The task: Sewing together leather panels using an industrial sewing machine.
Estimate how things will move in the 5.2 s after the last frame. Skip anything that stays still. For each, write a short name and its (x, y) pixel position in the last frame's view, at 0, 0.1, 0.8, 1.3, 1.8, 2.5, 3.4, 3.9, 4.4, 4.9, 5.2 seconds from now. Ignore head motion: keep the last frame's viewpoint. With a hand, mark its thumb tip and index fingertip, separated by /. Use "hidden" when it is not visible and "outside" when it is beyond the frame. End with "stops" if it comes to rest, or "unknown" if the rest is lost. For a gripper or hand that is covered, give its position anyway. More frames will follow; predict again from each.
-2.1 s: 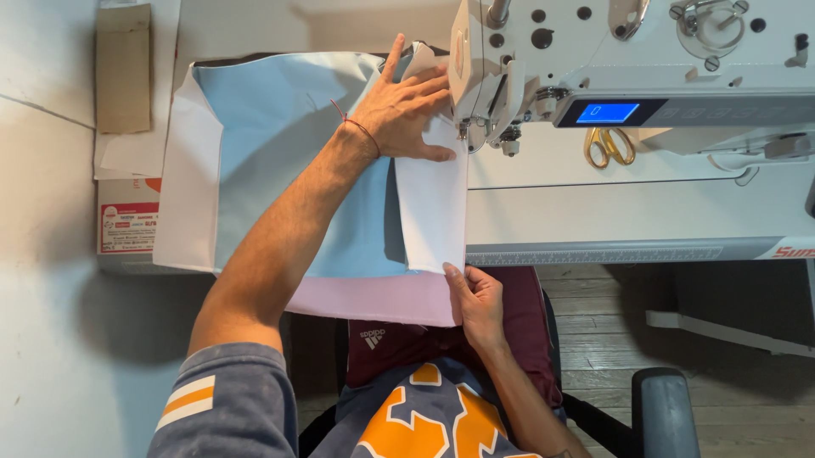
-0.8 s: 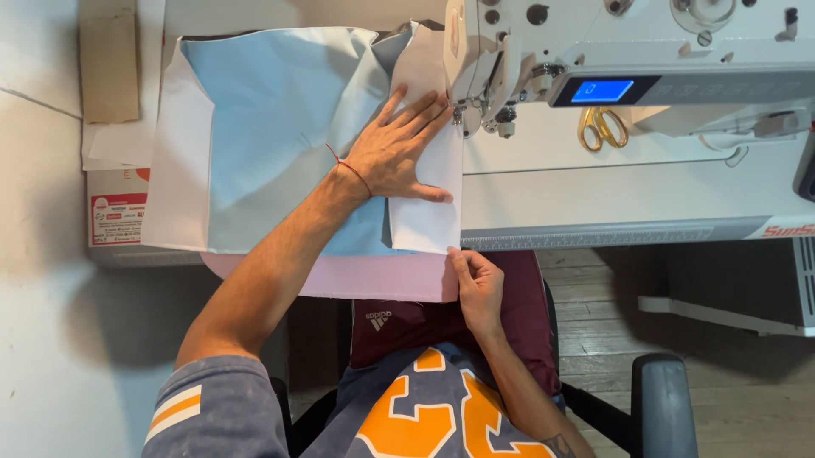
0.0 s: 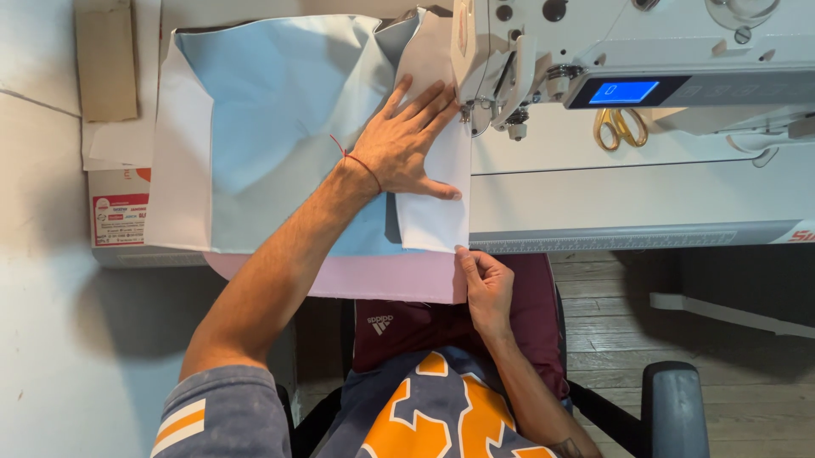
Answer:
blue, white and pink leather bag panels: (309, 156) (309, 156) (313, 150) (312, 141) (312, 133) (310, 118) (306, 123) (303, 126) (303, 124) (306, 119) (306, 113)
left hand: (457, 200)/(453, 98) (457, 200)/(454, 97) (456, 193)/(452, 94) (458, 186)/(455, 81) (457, 175)/(447, 88) (457, 161)/(451, 61) (446, 213)/(449, 140) (436, 226)/(445, 187) (454, 204)/(453, 106) (455, 194)/(456, 89) (453, 184)/(454, 85)
right hand: (463, 253)/(451, 260) (463, 253)/(450, 259) (456, 261)/(448, 263) (454, 263)/(443, 268) (453, 265)/(443, 264) (454, 261)/(444, 259) (449, 243)/(461, 207) (447, 245)/(461, 211) (449, 246)/(461, 211) (455, 232)/(465, 196) (455, 223)/(465, 188)

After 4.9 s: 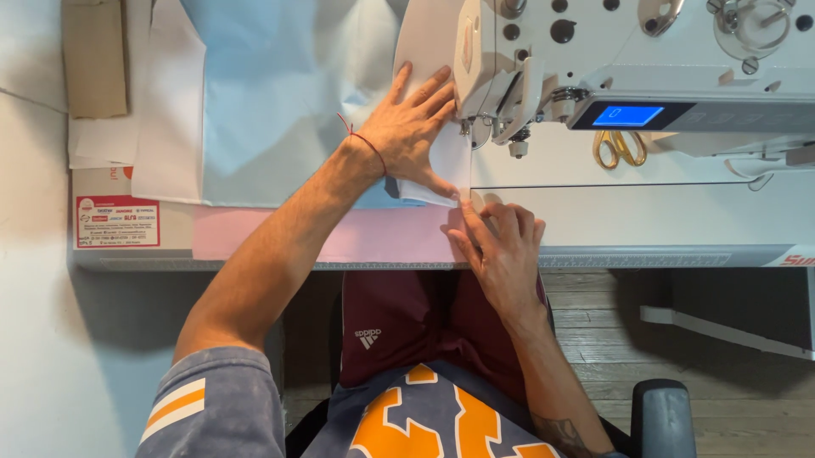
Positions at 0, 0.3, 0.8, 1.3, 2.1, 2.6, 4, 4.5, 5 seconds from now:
blue, white and pink leather bag panels: (306, 117) (306, 111) (301, 100) (300, 102) (299, 87) (303, 76) stops
left hand: (453, 198)/(458, 93) (452, 189)/(455, 89) (453, 182)/(468, 70) (444, 201)/(447, 144) (436, 209)/(454, 156) (442, 195)/(459, 139) (445, 178)/(459, 120) (444, 172)/(456, 133) (446, 183)/(457, 142)
right hand: (453, 237)/(464, 201) (453, 228)/(464, 193) (451, 222)/(465, 183) (445, 224)/(469, 178) (451, 222)/(464, 178) (454, 209)/(469, 163) (453, 189)/(470, 143) stops

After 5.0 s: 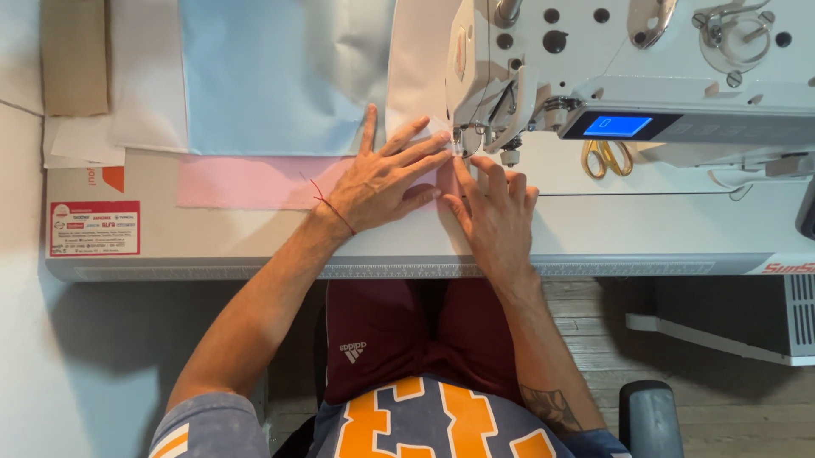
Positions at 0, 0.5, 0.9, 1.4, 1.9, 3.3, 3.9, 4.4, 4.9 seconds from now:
blue, white and pink leather bag panels: (289, 84) (287, 87) (288, 84) (287, 85) (287, 85) (291, 73) (281, 90) (232, 155) (211, 170)
gold-handled scissors: (605, 156) (605, 156) (605, 156) (605, 156) (605, 156) (601, 170) (605, 198) (585, 255) (438, 267)
left hand: (436, 195)/(447, 154) (435, 193)/(449, 153) (433, 186)/(445, 150) (433, 184)/(444, 147) (432, 178)/(442, 140) (441, 186)/(434, 126) (442, 205)/(428, 135) (413, 255)/(363, 174) (405, 259)/(351, 177)
right hand: (445, 201)/(458, 160) (444, 197)/(457, 154) (470, 204)/(482, 168) (653, 196)/(712, 173) (639, 204)/(705, 181) (599, 177)/(610, 163) (608, 227)/(636, 192) (586, 292)/(588, 260) (467, 287)/(441, 292)

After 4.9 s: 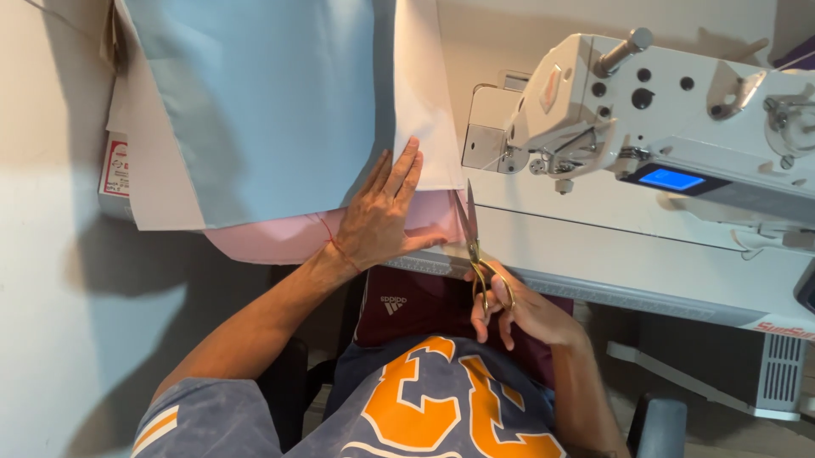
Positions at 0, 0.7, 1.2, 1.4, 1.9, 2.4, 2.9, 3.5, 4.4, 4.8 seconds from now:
blue, white and pink leather bag panels: (290, 117) (284, 113) (278, 111) (279, 127) (277, 145) (332, 263) (327, 270) (318, 286) (348, 291) (487, 317)
gold-handled scissors: (478, 254) (477, 227) (523, 253) (619, 257) (645, 222) stops
left hand: (444, 242)/(416, 154) (441, 240)/(411, 144) (429, 224)/(407, 161) (409, 219)/(400, 207) (411, 205)/(397, 185) (458, 364)/(469, 346) (463, 387)/(478, 393) (472, 390)/(494, 386) (437, 432)/(429, 413) (331, 304)/(292, 245)
right hand: (500, 278)/(467, 281) (487, 237)/(464, 247) (530, 280)/(519, 273) (601, 287)/(598, 275) (601, 233)/(610, 219) (503, 202)/(502, 191) (513, 221)/(517, 207) (509, 230)/(528, 253) (556, 275)/(557, 269) (744, 354)/(719, 352)

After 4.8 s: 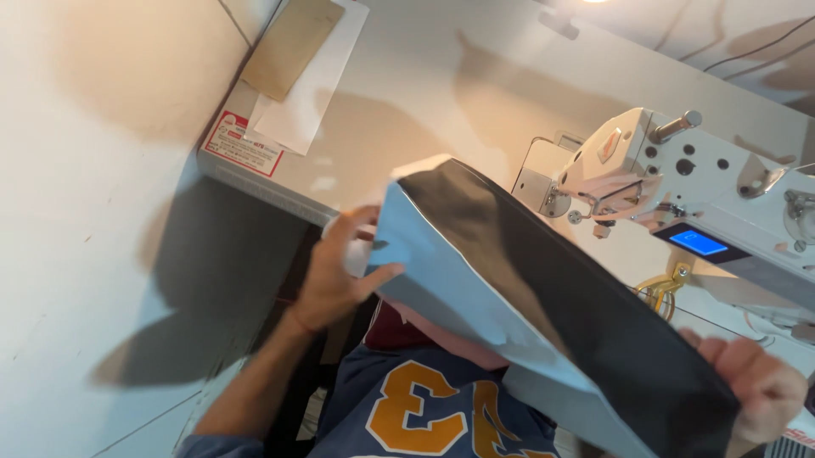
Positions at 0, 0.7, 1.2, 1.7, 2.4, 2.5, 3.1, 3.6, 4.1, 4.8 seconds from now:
blue, white and pink leather bag panels: (528, 312) (502, 215) (419, 244) (408, 228) (392, 210) (391, 209) (396, 224) (400, 217) (399, 222) (398, 215)
left hand: (396, 266)/(378, 207) (568, 154)/(619, 169) (511, 316)/(528, 312) (510, 144)/(496, 148) (533, 198)/(517, 170) (525, 196)/(522, 177) (520, 202)/(535, 171) (522, 206)/(544, 182) (520, 208)/(538, 181) (518, 202)/(537, 181)
right hand: (760, 397)/(734, 397) (550, 380)/(551, 342) (556, 314)/(534, 318) (503, 322)/(511, 328) (465, 356)/(466, 359) (462, 357)/(468, 363) (456, 377)/(461, 380) (536, 315)/(542, 313) (573, 195)/(574, 194) (583, 223)/(596, 231)

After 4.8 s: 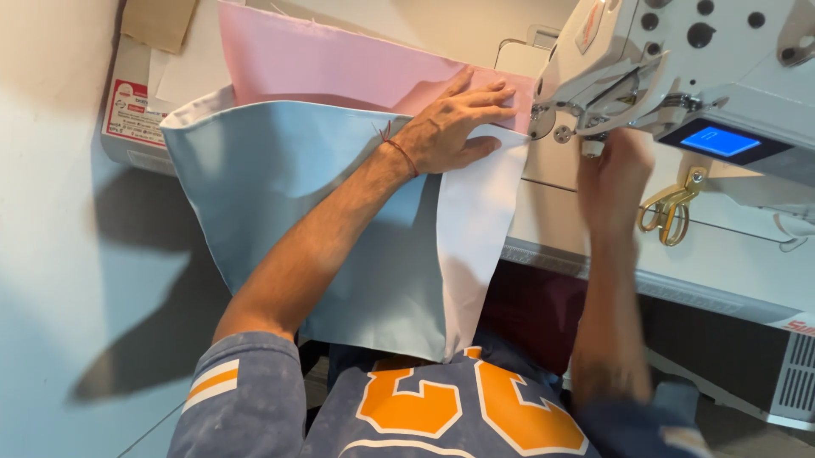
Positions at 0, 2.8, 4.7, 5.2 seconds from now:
blue, white and pink leather bag panels: (357, 188) (360, 211) (358, 195) (373, 186)
left hand: (492, 148)/(510, 118) (480, 175)/(466, 170) (473, 138)/(451, 147) unknown
right hand: (573, 157)/(589, 164) (480, 355)/(477, 358) (491, 315)/(501, 321) (472, 349)/(455, 342)

